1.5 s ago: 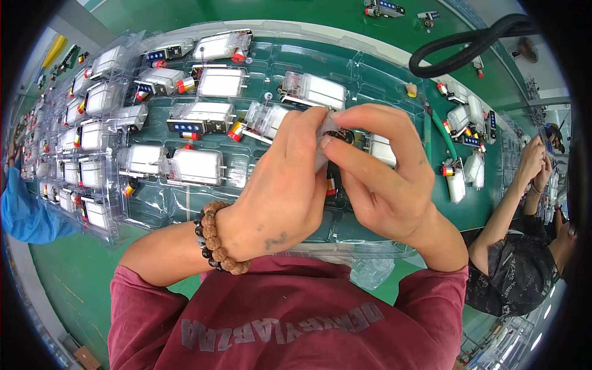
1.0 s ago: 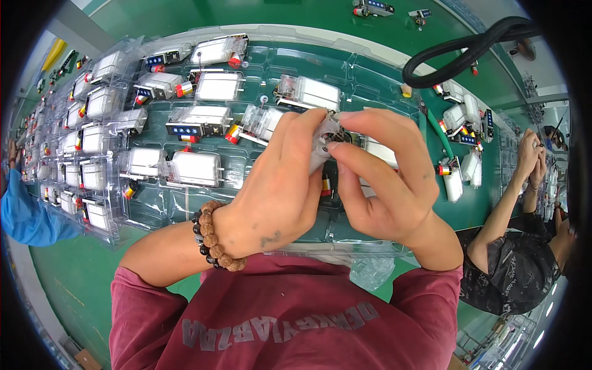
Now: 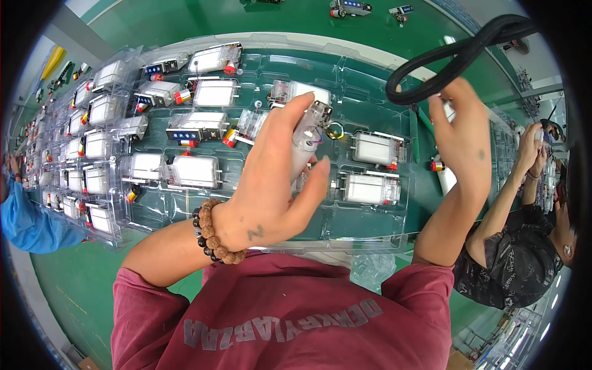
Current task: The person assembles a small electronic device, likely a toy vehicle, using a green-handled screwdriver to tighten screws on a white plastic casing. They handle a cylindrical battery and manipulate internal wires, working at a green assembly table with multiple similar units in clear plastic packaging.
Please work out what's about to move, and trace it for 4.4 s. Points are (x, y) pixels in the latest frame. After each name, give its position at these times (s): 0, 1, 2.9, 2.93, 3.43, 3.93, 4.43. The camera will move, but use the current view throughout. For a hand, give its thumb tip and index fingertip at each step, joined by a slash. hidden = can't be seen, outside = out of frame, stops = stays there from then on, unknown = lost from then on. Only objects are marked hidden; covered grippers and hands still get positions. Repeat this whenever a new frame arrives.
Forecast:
white and clear plastic device with red-yellow cylinder: (308, 137) (296, 141) (309, 157) (309, 157) (308, 160) (308, 157) (306, 161)
green-handled cutting pliers: (419, 122) (419, 117) (411, 177) (415, 175) (409, 182) (414, 174) (403, 174)
left hand: (311, 165)/(309, 101) (317, 175)/(300, 93) (312, 176)/(315, 127) (310, 175)/(315, 127) (312, 181)/(316, 133) (311, 178)/(312, 116) (310, 182)/(312, 129)
right hand: (437, 99)/(435, 83) (418, 125)/(426, 109) (376, 179)/(383, 153) (386, 175)/(391, 149) (370, 183)/(373, 158) (402, 158)/(394, 141) (374, 170)/(374, 150)

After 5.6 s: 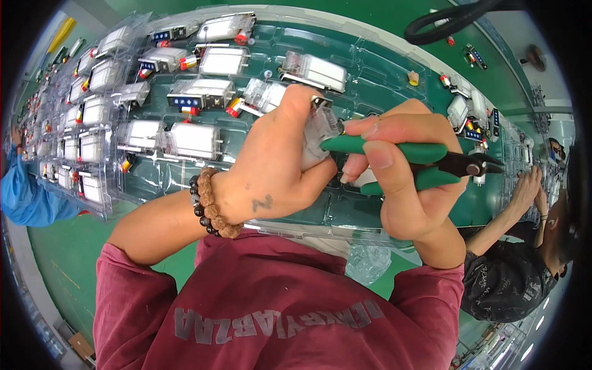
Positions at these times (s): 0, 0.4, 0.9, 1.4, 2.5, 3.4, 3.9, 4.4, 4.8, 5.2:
white and clear plastic device with red-yellow cylinder: (319, 132) (324, 130) (320, 128) (320, 129) (320, 127) (324, 128) (319, 125) stops
green-handled cutting pliers: (421, 162) (432, 169) (434, 173) (417, 178) (407, 189) (412, 181) (425, 163) (419, 164) (383, 180) (432, 164)
right hand: (378, 154)/(377, 132) (405, 150)/(400, 129) (411, 166)/(405, 138) (376, 167)/(373, 142) (366, 166)/(370, 149) (371, 160)/(367, 140) (411, 146)/(400, 126) (380, 149)/(375, 131) (347, 151)/(348, 137) (418, 149)/(401, 128)

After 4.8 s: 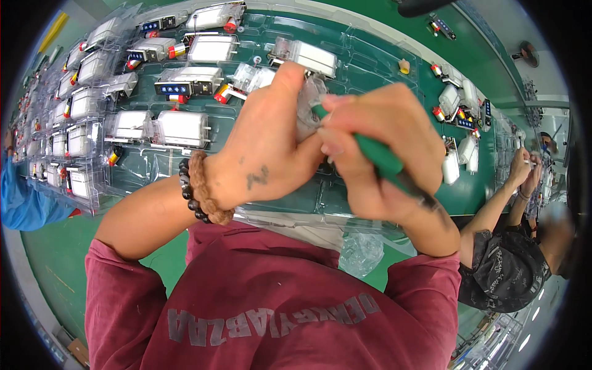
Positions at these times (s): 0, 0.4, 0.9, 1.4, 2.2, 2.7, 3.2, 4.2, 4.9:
green-handled cutting pliers: (379, 157) (430, 138) (421, 137) (426, 138) (411, 137) (429, 118) (422, 137) (418, 144) (425, 141)
left hand: (320, 127)/(305, 86) (314, 128)/(304, 82) (315, 132)/(305, 84) (319, 126)/(304, 83) (315, 126)/(316, 87) (314, 130)/(317, 74) (315, 136)/(316, 81) (311, 135)/(303, 87) (312, 139)/(311, 84)
right hand: (339, 128)/(340, 113) (414, 123)/(395, 103) (389, 121)/(375, 105) (397, 123)/(385, 106) (371, 120)/(359, 108) (409, 97)/(392, 89) (389, 127)/(376, 106) (389, 135)/(372, 113) (401, 130)/(379, 108)

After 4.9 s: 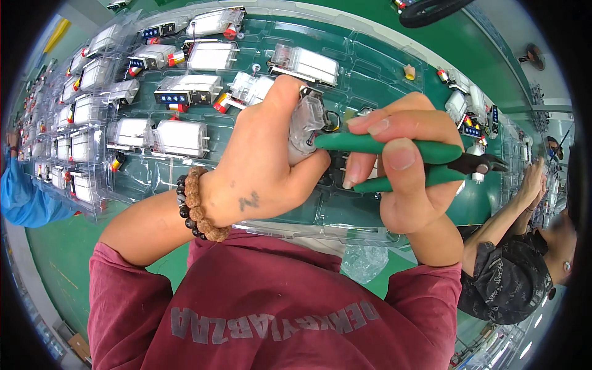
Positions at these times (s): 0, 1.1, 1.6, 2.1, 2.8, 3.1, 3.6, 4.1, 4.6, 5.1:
white and clear plastic device with red-yellow cylinder: (306, 124) (315, 129) (308, 124) (309, 130) (307, 127) (310, 123) (314, 123) (309, 119) (308, 120) (297, 113)
green-handled cutting pliers: (426, 161) (407, 192) (425, 167) (409, 172) (420, 157) (414, 164) (421, 168) (429, 146) (420, 145) (449, 124)
left hand: (312, 150)/(311, 94) (317, 155)/(312, 100) (316, 147)/(307, 96) (313, 152)/(307, 96) (314, 150)/(312, 91) (315, 149)/(310, 91) (318, 147)/(308, 96) (314, 140)/(301, 93) (314, 145)/(302, 94) (318, 135)/(309, 96)
right hand: (400, 150)/(379, 125) (355, 172)/(354, 153) (377, 147)/(378, 132) (357, 151)/(351, 137) (393, 144)/(373, 130) (362, 147)/(351, 134) (362, 147)/(366, 132) (385, 128)/(381, 116) (373, 133)/(371, 121) (458, 97)/(429, 89)

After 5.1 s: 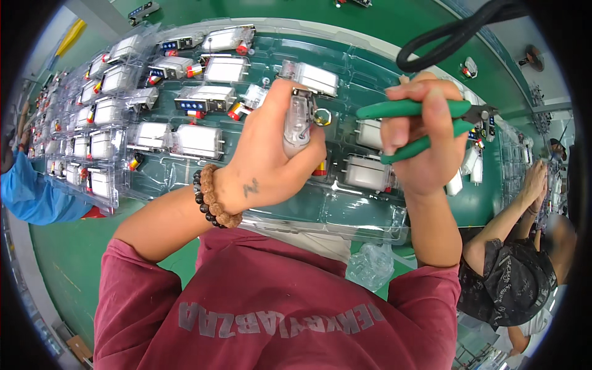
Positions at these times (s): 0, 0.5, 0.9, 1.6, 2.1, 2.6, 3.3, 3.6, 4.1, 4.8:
white and clear plastic device with red-yellow cylinder: (299, 120) (293, 132) (294, 134) (306, 129) (309, 130) (310, 133) (311, 135) (311, 135) (310, 133) (319, 131)
green-handled cutting pliers: (427, 120) (417, 115) (413, 116) (395, 174) (394, 171) (396, 166) (396, 174) (404, 178) (405, 170) (407, 151)
left hand: (317, 139)/(309, 105) (327, 151)/(322, 122) (324, 159)/(323, 128) (313, 153)/(312, 106) (321, 154)/(313, 102) (320, 157)/(313, 109) (324, 161)/(315, 112) (321, 159)/(313, 108) (321, 156)/(312, 108) (332, 154)/(318, 112)
right hand: (433, 95)/(408, 92) (422, 89)/(398, 87) (420, 91)/(397, 87) (386, 186)/(375, 150) (372, 170)/(359, 142) (368, 163)/(359, 138) (354, 163)/(345, 143) (376, 170)/(361, 148) (359, 163)/(361, 141) (406, 143)/(394, 129)

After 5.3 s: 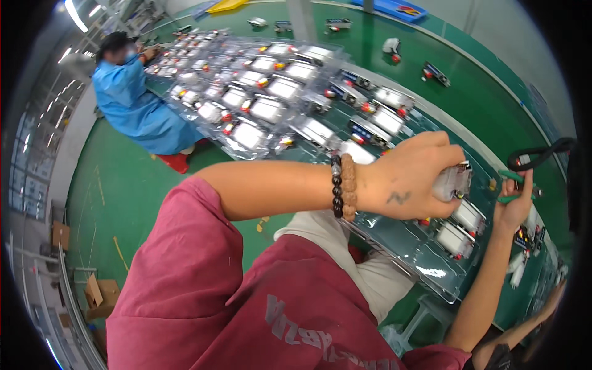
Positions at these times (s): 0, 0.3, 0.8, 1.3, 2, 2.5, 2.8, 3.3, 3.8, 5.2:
white and clear plastic device with red-yellow cylinder: (452, 181) (428, 123) (512, 123) (478, 83) (491, 117) (469, 105) stops
green-handled cutting pliers: (512, 184) (506, 187) (509, 188) (506, 182) (513, 182) (533, 197) (507, 201) stops
white and clear plastic device with black side panel: (436, 74) (436, 74) (436, 74) (436, 74) (436, 74) (420, 64) (412, 47) (474, 137) (511, 198) (465, 165)
left hand: (451, 199)/(453, 166) (426, 129)/(410, 88) (433, 114)/(435, 78) (462, 83)/(446, 58) (459, 108)/(446, 82) (405, 64)/(424, 59) (408, 52)/(408, 44) (467, 114)/(456, 115) (478, 187)/(471, 184) (459, 165)/(454, 184)
right hand: (531, 174)/(521, 172) (525, 172)/(514, 174) (528, 172)/(515, 175) (526, 168)/(513, 172) (520, 164)/(505, 174) (523, 176)/(515, 197) (505, 192)/(510, 205) (487, 185)/(503, 165) (480, 189)/(490, 166) (455, 202)/(459, 193)

